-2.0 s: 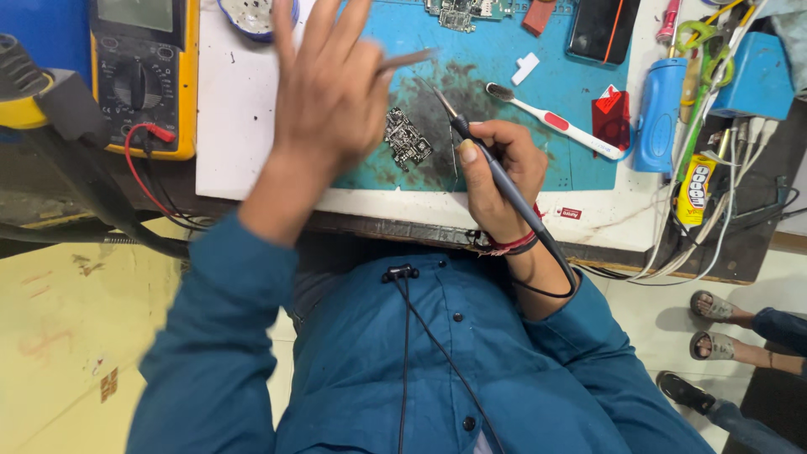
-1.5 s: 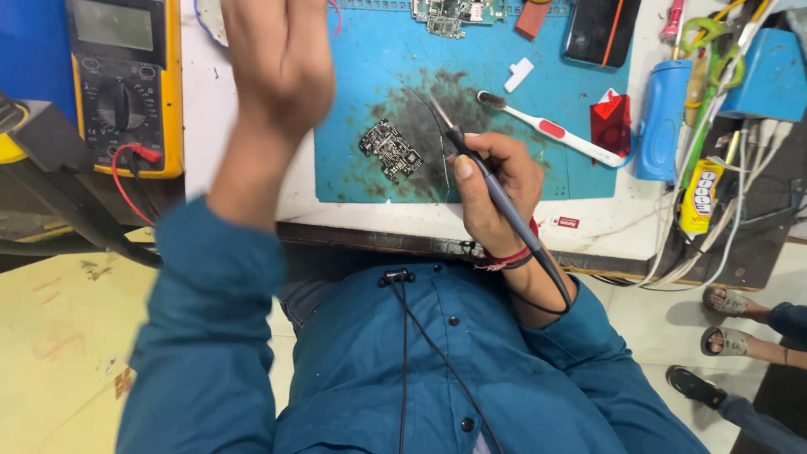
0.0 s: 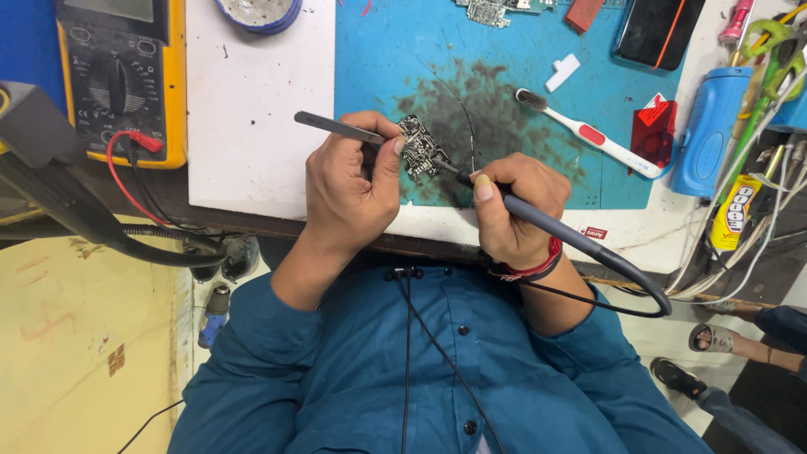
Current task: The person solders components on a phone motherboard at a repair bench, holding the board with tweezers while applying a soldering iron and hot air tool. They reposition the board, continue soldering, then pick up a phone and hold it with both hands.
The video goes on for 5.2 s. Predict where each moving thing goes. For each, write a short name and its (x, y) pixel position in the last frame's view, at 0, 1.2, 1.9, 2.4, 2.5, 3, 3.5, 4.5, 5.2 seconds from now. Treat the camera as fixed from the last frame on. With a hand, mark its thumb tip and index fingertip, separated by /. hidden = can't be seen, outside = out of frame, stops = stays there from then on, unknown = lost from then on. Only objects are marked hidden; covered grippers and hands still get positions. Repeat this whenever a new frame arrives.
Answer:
grey soldering iron: (536, 218) (534, 219) (534, 216) (535, 216) (535, 217) (495, 213) (516, 212) (518, 235) (517, 235)
right hand: (479, 177)/(483, 182) (477, 178)/(482, 184) (483, 172)/(486, 180) (483, 173)/(486, 179) (482, 173)/(486, 180) (464, 166)/(468, 145) (473, 173)/(487, 151) (464, 186)/(468, 187) (465, 186)/(467, 187)

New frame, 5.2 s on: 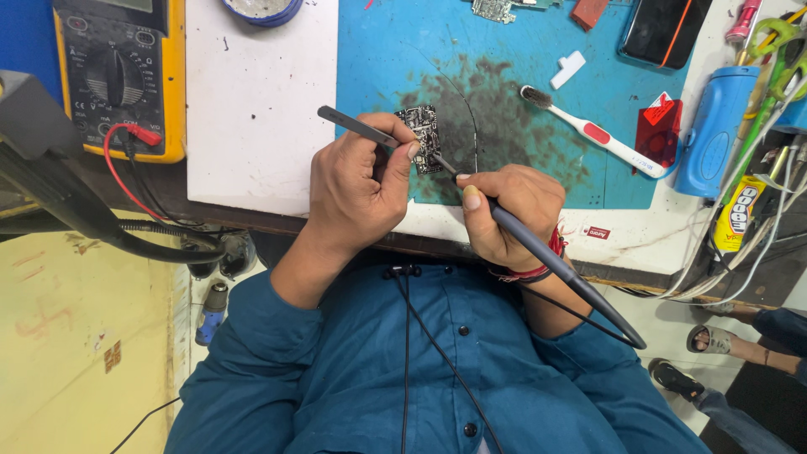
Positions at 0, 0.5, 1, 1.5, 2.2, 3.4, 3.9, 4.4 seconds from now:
grey soldering iron: (521, 233) (521, 233) (520, 232) (522, 233) (521, 234) hidden (459, 164) (504, 160)
metal tweezers: (368, 132) (368, 131) (369, 131) (368, 131) (369, 132) hidden (311, 162) (325, 184)
left hand: (413, 140)/(404, 136) (414, 141)/(402, 137) (414, 141)/(403, 137) (414, 141)/(402, 137) (413, 141)/(403, 137) (421, 159)/(416, 140) (342, 161)/(350, 143) (362, 161)/(353, 139)

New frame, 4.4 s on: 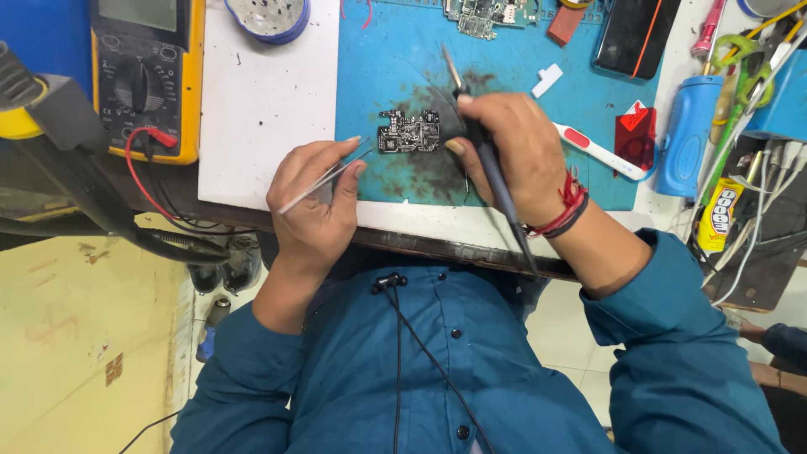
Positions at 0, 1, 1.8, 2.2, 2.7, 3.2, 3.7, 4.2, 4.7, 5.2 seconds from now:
grey soldering iron: (488, 159) (534, 184) (530, 181) stops
metal tweezers: (324, 182) (350, 110) (361, 110) stops
left hand: (359, 161)/(350, 140) (399, 115)/(387, 112) (403, 120)/(394, 115) stops
right hand: (448, 141)/(468, 103) (477, 160)/(480, 155) (467, 156)/(473, 151) stops

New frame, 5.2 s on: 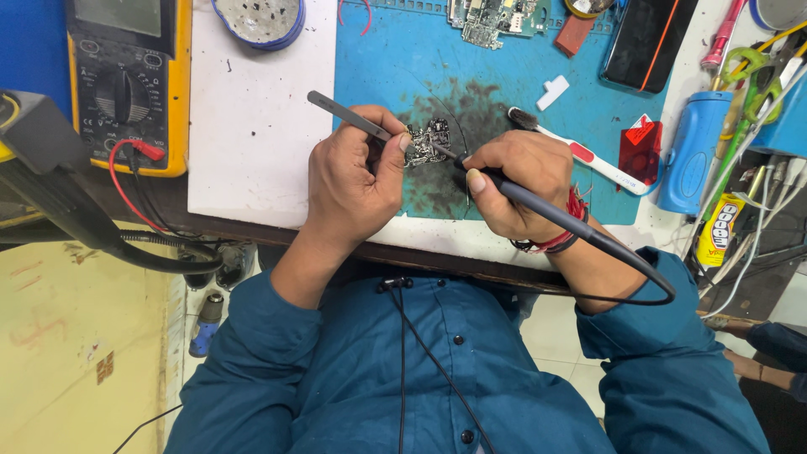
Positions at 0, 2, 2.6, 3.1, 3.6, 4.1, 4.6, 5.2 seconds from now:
grey soldering iron: (531, 201) (547, 174) (546, 216) (524, 214) stops
metal tweezers: (359, 122) hidden (329, 129) (361, 125) stops
left hand: (404, 134)/(395, 129) outside (387, 131)/(384, 121) (410, 133)/(401, 128) stops
right hand: (473, 172)/(478, 165) (515, 159)/(546, 96) (480, 180)/(483, 173) (459, 181)/(463, 171) stops

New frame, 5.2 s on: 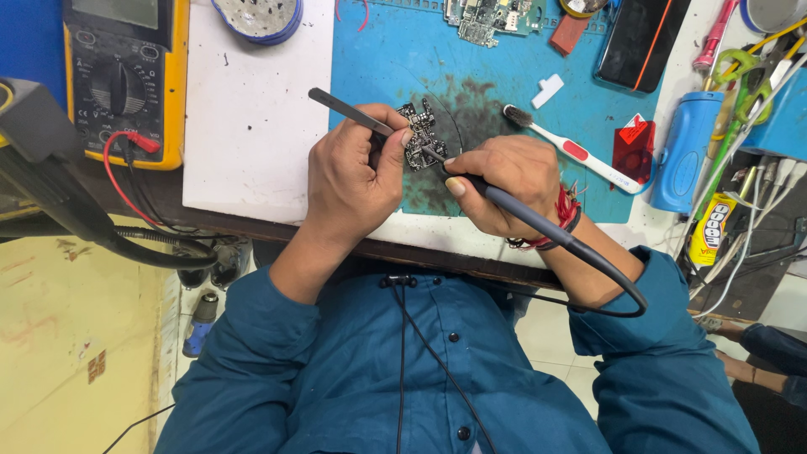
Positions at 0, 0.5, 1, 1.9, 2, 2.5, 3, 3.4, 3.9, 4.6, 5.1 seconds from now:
grey soldering iron: (517, 209) (517, 209) (518, 210) (517, 210) (517, 210) (518, 211) (517, 210) (520, 142) (517, 141) (513, 139) (490, 190)
right hand: (450, 177)/(456, 164) (450, 177)/(456, 164) (450, 178)/(456, 167) (450, 177)/(456, 166) (450, 178)/(456, 167) (450, 178)/(456, 167) (453, 176)/(457, 168) (485, 104)/(486, 83) unknown

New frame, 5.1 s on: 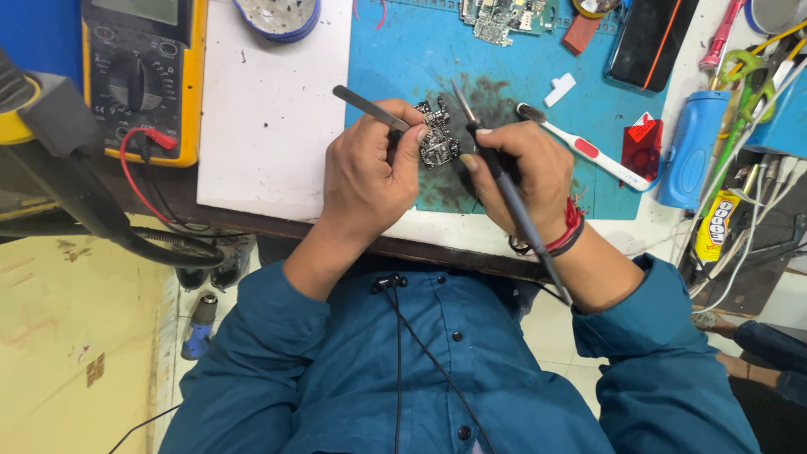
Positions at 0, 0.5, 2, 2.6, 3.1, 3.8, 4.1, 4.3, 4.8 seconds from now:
grey soldering iron: (506, 187) (538, 194) (533, 195) (531, 194) (533, 196) stops
right hand: (470, 158)/(486, 138) (476, 167)/(486, 163) (470, 167)/(483, 163) stops

